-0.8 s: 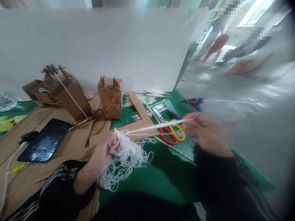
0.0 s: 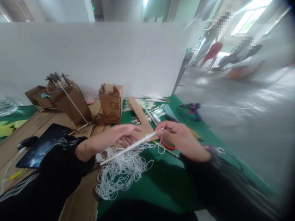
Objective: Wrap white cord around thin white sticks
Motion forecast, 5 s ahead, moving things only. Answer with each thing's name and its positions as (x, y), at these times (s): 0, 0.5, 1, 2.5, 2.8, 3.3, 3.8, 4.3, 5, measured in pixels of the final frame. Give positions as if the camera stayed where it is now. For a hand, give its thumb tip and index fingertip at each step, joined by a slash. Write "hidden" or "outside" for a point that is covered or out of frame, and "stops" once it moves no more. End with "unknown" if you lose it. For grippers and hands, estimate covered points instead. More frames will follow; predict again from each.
thin stick wrapped in white cord: (133, 146) (138, 140) (138, 128) (137, 129) (132, 132) (130, 132) (128, 132) stops
left hand: (135, 126)/(144, 131) (135, 122)/(137, 126) (136, 131)/(141, 131) (124, 131)/(128, 129) (123, 130)/(127, 128) stops
right hand: (156, 131)/(156, 133) (145, 144)/(146, 142) (149, 138)/(148, 146) (159, 132)/(158, 132) (155, 136)/(153, 138) (153, 138)/(152, 141) (152, 138)/(151, 142) (152, 139)/(150, 138) (151, 140)/(150, 139)

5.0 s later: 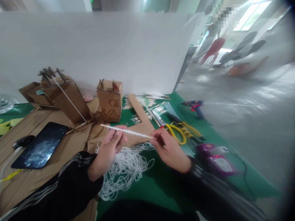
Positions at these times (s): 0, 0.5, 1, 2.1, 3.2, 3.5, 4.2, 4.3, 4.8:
right hand: (152, 139)/(152, 138) (153, 140)/(153, 143) (153, 139)/(152, 140) (152, 140)/(152, 139) (151, 143)/(151, 142) (151, 142)/(151, 140) (151, 142)/(150, 142) (152, 142)/(151, 146) (151, 142)/(150, 142)

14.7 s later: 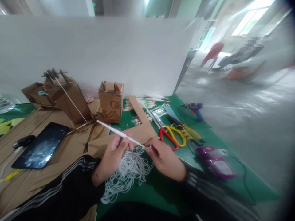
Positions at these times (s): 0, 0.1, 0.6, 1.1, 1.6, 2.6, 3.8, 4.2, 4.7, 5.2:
left hand: (128, 137)/(130, 135) (129, 137)/(131, 135) (129, 138)/(131, 136) (129, 137)/(131, 136) (129, 138)/(131, 136) (130, 140)/(132, 138) (131, 141)/(133, 139) stops

